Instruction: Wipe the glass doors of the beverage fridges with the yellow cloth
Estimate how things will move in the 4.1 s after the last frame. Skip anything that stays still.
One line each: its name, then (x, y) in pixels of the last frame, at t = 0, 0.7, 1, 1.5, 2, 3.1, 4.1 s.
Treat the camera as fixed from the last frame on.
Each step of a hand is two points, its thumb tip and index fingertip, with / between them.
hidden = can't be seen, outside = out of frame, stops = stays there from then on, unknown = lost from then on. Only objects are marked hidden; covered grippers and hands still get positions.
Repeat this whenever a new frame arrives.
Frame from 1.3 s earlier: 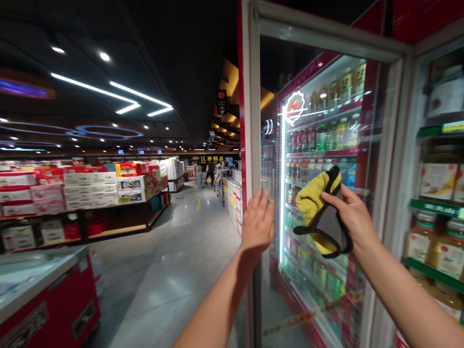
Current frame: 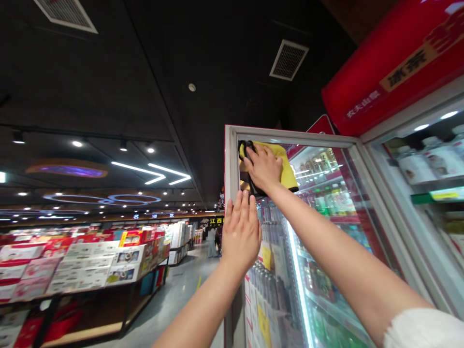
yellow and grey cloth with black trim: (268, 167) (273, 162) (274, 167) (298, 164) (319, 158) (352, 167) (368, 181)
glass fridge door with silver and red frame: (312, 333) (318, 317) (308, 313) (326, 311) (342, 312) (345, 285) (357, 316)
left hand: (255, 222)/(253, 196) (259, 196)/(257, 172) (262, 195)/(262, 173) (281, 185)/(280, 167) (303, 185)/(300, 169) (338, 195)/(334, 177) (338, 198)/(335, 181)
right hand: (246, 156)/(246, 146) (255, 155)/(252, 145) (259, 160)/(255, 149) (282, 159)/(278, 148) (303, 151)/(300, 141) (339, 157)/(337, 147) (350, 173)/(345, 162)

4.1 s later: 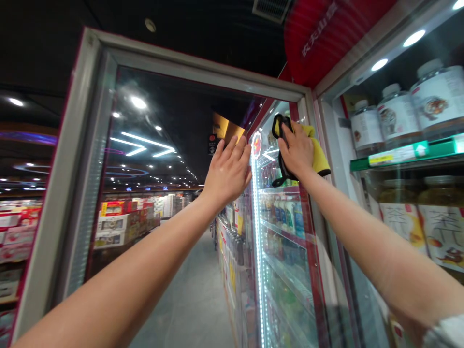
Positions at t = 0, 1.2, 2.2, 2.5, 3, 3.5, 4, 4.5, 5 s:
yellow and grey cloth with black trim: (299, 150) (249, 164) (225, 156) (210, 139) (180, 141) (156, 131) (161, 152) (165, 164) (177, 165)
glass fridge door with silver and red frame: (214, 300) outside outside outside outside outside outside outside outside
left hand: (249, 168)/(252, 147) (202, 193)/(217, 177) (140, 206)/(163, 193) (141, 189)/(158, 170) (129, 167)/(141, 146) (108, 168)/(115, 137) (112, 166)/(116, 137) (114, 173)/(120, 144) (124, 178)/(125, 149)
right hand: (280, 139)/(281, 126) (226, 160)/(224, 141) (199, 151)/(197, 136) (184, 132)/(187, 114) (153, 137)/(149, 119) (122, 131)/(115, 112) (125, 161)/(111, 145) (123, 171)/(108, 155) (141, 177)/(129, 161)

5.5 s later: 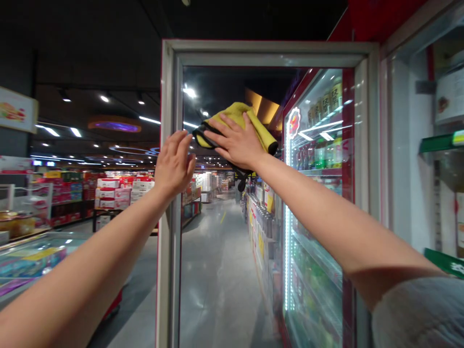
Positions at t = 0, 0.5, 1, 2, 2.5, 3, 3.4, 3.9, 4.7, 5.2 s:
yellow and grey cloth with black trim: (236, 135) (264, 123) (293, 123) (340, 145) (332, 149) (347, 146) (351, 179) (349, 166) (297, 165) (286, 163)
glass fridge door with silver and red frame: (268, 276) (267, 272) (270, 276) (275, 281) (265, 267) (270, 262) (272, 263) (274, 275) (273, 274) (276, 289)
left hand: (195, 156)/(196, 134) (223, 145)/(222, 122) (242, 135)/(239, 111) (292, 145)/(289, 116) (302, 148)/(303, 124) (315, 160)/(318, 137) (307, 174)/(318, 149) (284, 175)/(296, 148) (255, 174)/(257, 147) (231, 172)/(234, 143)
right hand: (216, 150)/(204, 137) (239, 127)/(233, 107) (267, 119)/(264, 100) (316, 133)/(319, 114) (312, 133)/(317, 114) (325, 137)/(329, 118) (326, 171)/(327, 151) (322, 157)/(321, 140) (274, 171)/(265, 148) (262, 176)/(247, 159)

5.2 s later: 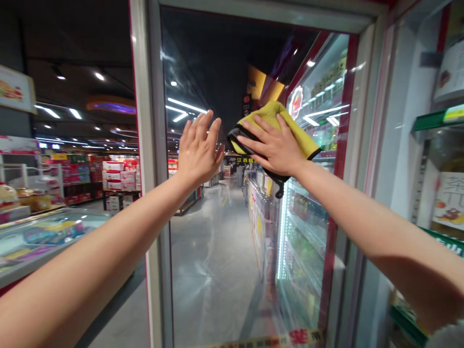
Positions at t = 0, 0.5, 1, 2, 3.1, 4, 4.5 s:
yellow and grey cloth with black trim: (274, 140) (255, 142) (241, 137) (206, 138) (173, 68) (184, 221) (202, 182)
glass fridge door with silver and red frame: (257, 246) (259, 253) (256, 257) (261, 262) (250, 238) (263, 284) (263, 269)
left hand: (222, 148)/(224, 118) (199, 160)/(199, 131) (183, 172)/(184, 145) (164, 192)/(151, 158) (161, 168)/(152, 136) (155, 273)/(142, 249) (165, 219)/(152, 190)
right hand: (252, 153)/(237, 135) (231, 163)/(212, 150) (216, 154)/(198, 143) (180, 156)/(164, 142) (126, 61)/(122, 53) (159, 244)/(136, 241) (173, 193)/(158, 177)

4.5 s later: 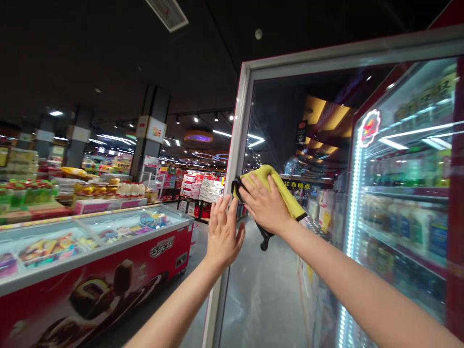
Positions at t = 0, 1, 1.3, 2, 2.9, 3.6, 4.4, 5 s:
yellow and grey cloth with black trim: (269, 198) (308, 184) (323, 175) (391, 167) (447, 177) (455, 212) outside outside
glass fridge door with silver and red frame: (334, 304) (339, 295) (336, 286) (331, 286) (325, 278) (321, 274) (321, 266) (324, 255)
left hand: (239, 222)/(237, 198) (261, 193)/(259, 169) (280, 189)/(277, 163) (301, 182)/(304, 156) (327, 182)/(331, 156) (358, 196)/(366, 168) (390, 215)/(415, 190) (415, 223)/(438, 198)
right hand: (246, 203)/(238, 188) (280, 191)/(270, 174) (298, 181)/(288, 162) (349, 166)/(345, 145) (391, 174)/(391, 151) (406, 197)/(410, 173) outside/(463, 161) outside

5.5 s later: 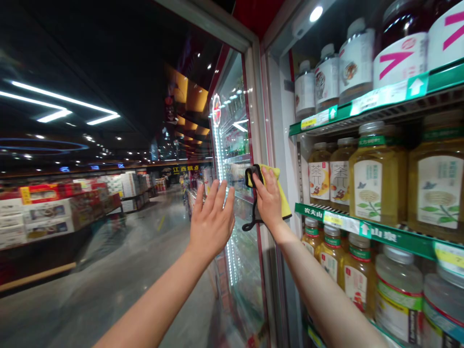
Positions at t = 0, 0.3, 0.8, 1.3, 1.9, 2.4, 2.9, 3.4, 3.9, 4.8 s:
yellow and grey cloth with black trim: (268, 193) (271, 220) (246, 197) (244, 192) (244, 198) (222, 203) (168, 197) (168, 174) (150, 183) (72, 260)
glass fridge door with silver and red frame: (170, 276) (161, 287) (147, 295) (140, 311) (145, 304) (147, 308) (143, 310) (138, 325) (149, 328) (156, 327)
left hand: (231, 212)/(238, 187) (225, 221)/(233, 199) (214, 229)/(219, 204) (189, 216)/(194, 189) (155, 229)/(154, 197) (132, 242)/(131, 205) (87, 265)/(80, 224) (32, 299)/(15, 252) outside outside
right hand: (261, 189)/(252, 173) (263, 217)/(253, 202) (233, 189)/(230, 170) (225, 187)/(220, 169) (226, 200)/(220, 181) (200, 215)/(189, 196) (134, 211)/(115, 179) (130, 176)/(116, 142) (111, 189)/(84, 156) outside

